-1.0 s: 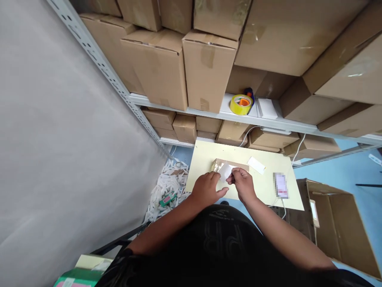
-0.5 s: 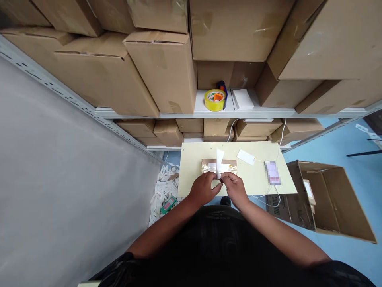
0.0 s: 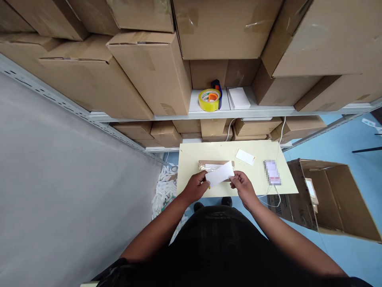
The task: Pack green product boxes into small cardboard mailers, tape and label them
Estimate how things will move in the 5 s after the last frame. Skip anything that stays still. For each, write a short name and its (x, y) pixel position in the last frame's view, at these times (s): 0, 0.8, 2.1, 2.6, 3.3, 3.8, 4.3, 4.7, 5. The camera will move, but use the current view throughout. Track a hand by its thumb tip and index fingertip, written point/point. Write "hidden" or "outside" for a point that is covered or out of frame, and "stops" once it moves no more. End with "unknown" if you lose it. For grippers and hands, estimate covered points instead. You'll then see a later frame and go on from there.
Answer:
small brown cardboard mailer: (216, 167) (216, 169) (230, 162) (286, 163) (355, 186) (314, 187) stops
white shipping label: (220, 174) (216, 169) (228, 161) (276, 161) (348, 187) (313, 186) stops
left hand: (208, 182)/(209, 182) (207, 168)/(204, 166) (217, 165)/(217, 159) (309, 169)/(300, 163) outside outside (348, 161)/(337, 164) (289, 176)/(283, 178) (257, 183)/(254, 185)
right hand: (231, 176)/(232, 176) (230, 174)/(232, 175) (267, 173)/(258, 169) (381, 193)/(352, 186) outside outside outside/(373, 200) (331, 183)/(324, 186) unknown

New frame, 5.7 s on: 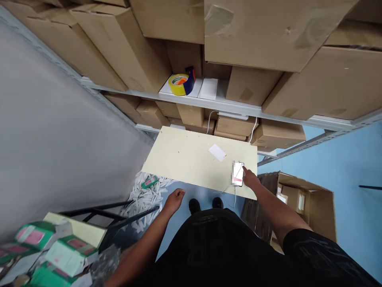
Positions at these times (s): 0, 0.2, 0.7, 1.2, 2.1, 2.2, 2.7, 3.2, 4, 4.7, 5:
green product box: hidden hidden outside outside outside outside outside outside outside (96, 191) (134, 160)
left hand: (184, 190)/(184, 194) (190, 196)/(190, 200) (172, 222)/(175, 223) outside outside outside outside outside outside (106, 198)/(85, 189) (140, 171)/(128, 162)
right hand: (244, 177)/(243, 168) (246, 175)/(244, 167) (227, 181)/(227, 174) (138, 238)/(143, 224) outside/(53, 284) outside outside outside outside (132, 188)/(142, 172) (144, 173)/(148, 159)

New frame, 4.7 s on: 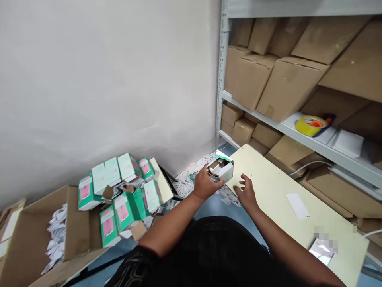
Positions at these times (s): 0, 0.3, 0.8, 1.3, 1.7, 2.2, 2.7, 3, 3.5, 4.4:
green product box: (220, 169) (244, 162) (262, 167) (269, 170) (267, 169) (262, 169) (261, 171) (262, 171) (294, 157) (294, 157)
mint green bottle: hidden hidden hidden (264, 173) (261, 173) (259, 174) (263, 165) (267, 158) (265, 150) (282, 174)
left hand: (222, 179)/(212, 162) (245, 173)/(237, 160) (259, 170)/(257, 164) (259, 167)/(259, 166) (257, 170)/(260, 172) (257, 178)/(258, 170) unknown
right hand: (233, 182)/(239, 173) (241, 176)/(247, 166) (253, 178)/(259, 172) (262, 179)/(268, 174) (265, 175)/(266, 173) (251, 181)/(264, 171) (252, 180)/(260, 171) (251, 178)/(262, 169) (280, 174)/(281, 168) (276, 190)/(282, 186)

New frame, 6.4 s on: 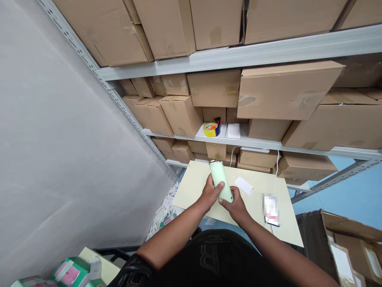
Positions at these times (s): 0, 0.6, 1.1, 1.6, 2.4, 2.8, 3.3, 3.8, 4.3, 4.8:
green product box: (202, 164) (202, 164) (207, 165) (209, 167) (213, 170) (212, 174) (212, 174) (216, 175) stops
left hand: (224, 183)/(220, 176) (218, 191)/(219, 175) (213, 159)/(209, 165) unknown
right hand: (220, 199)/(225, 192) (217, 171)/(221, 168) (221, 177)/(228, 175) (230, 178)/(238, 179) (219, 177)/(230, 172) (212, 185)/(220, 179) (215, 188)/(218, 177) (219, 190)/(223, 178) (223, 191)/(225, 177) (227, 189)/(225, 179)

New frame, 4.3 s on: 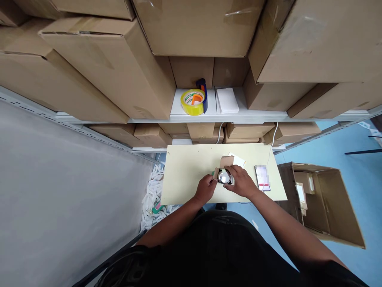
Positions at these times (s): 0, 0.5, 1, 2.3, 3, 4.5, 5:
green product box: (224, 175) (223, 174) (221, 175) (221, 176) (221, 173) (221, 178) (196, 166)
left hand: (215, 179)/(212, 185) (214, 180)/(211, 186) (214, 180)/(212, 186) (213, 182)/(211, 187) (215, 172)/(216, 161) (215, 188)/(213, 174) (192, 174)/(189, 163)
right hand: (225, 185)/(224, 167) (229, 182)/(224, 170) (229, 182)/(220, 173) (226, 171)/(227, 168) (225, 183)/(222, 178) (222, 189)/(227, 174) (196, 175)/(197, 163)

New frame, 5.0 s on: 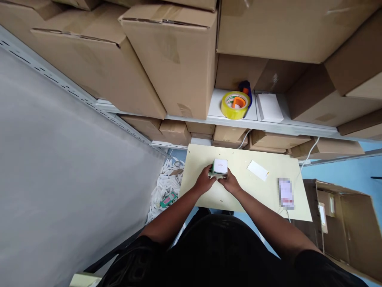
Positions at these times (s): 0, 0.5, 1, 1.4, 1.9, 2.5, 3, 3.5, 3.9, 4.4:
green product box: (219, 169) (203, 152) stops
yellow tape roll with dispenser: (236, 104) (236, 104) (236, 104) (236, 104) (244, 107) (258, 196) (265, 200) (265, 200) (265, 200) hidden
left hand: (216, 178)/(213, 165) (199, 159)/(197, 149) (195, 166)/(193, 157) (194, 190)/(195, 185) (198, 197)/(202, 193) (212, 205)/(214, 201) (239, 225)/(240, 221) (230, 264)/(230, 254) outside outside
right hand: (219, 180)/(221, 166) (202, 162)/(205, 149) (209, 166)/(212, 156) (254, 109)/(263, 107) (249, 112)/(258, 115) (265, 200)/(267, 197) (276, 206)/(277, 199) (265, 228)/(262, 223) (229, 278)/(227, 266) outside

